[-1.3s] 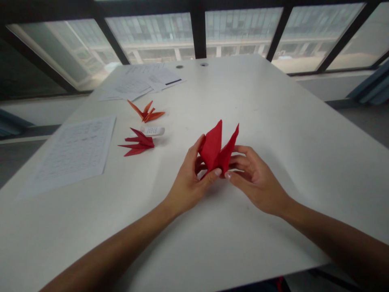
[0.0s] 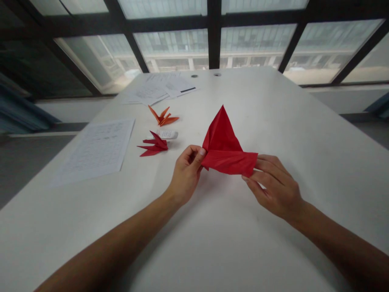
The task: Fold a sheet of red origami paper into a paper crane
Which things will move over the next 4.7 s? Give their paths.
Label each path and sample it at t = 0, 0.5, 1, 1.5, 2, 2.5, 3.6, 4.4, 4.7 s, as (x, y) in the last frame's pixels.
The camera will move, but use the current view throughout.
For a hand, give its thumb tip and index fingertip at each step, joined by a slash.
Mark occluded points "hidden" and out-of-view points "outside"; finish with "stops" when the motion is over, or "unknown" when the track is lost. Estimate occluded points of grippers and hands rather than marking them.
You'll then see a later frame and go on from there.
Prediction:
large red origami paper: (225, 151) (227, 150) (238, 166) (235, 166) (235, 163) (233, 172) (230, 156) (227, 162) (227, 161)
left hand: (205, 149)/(204, 156) (205, 149)/(205, 157) (218, 171)/(216, 151) (212, 163)/(214, 157) (213, 158)/(210, 148) (228, 169)/(217, 154) (210, 157)/(202, 147) (215, 149)/(210, 144) (212, 147)/(209, 142)
right hand: (246, 178)/(245, 180) (251, 166)/(250, 169) (251, 171)/(245, 166) (249, 193)/(235, 184) (258, 170)/(248, 161) (248, 197)/(234, 185) (250, 176)/(251, 175) (248, 163)/(243, 158) (247, 164)/(242, 159)

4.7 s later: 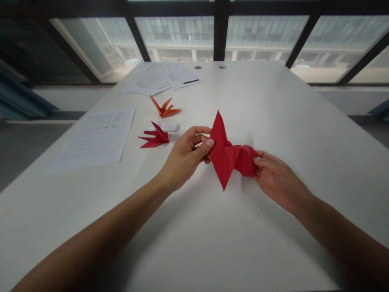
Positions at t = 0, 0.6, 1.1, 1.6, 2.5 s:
large red origami paper: (230, 156) (246, 184) (244, 185) (246, 180) (234, 160)
left hand: (217, 140)/(213, 135) (230, 157)/(231, 162) (233, 162)/(226, 163) (242, 174)/(236, 168) (205, 130)/(205, 140)
right hand: (250, 159)/(246, 155) (245, 180)/(239, 168) (249, 168)/(246, 165) (250, 173)/(246, 175) (250, 172)/(261, 142)

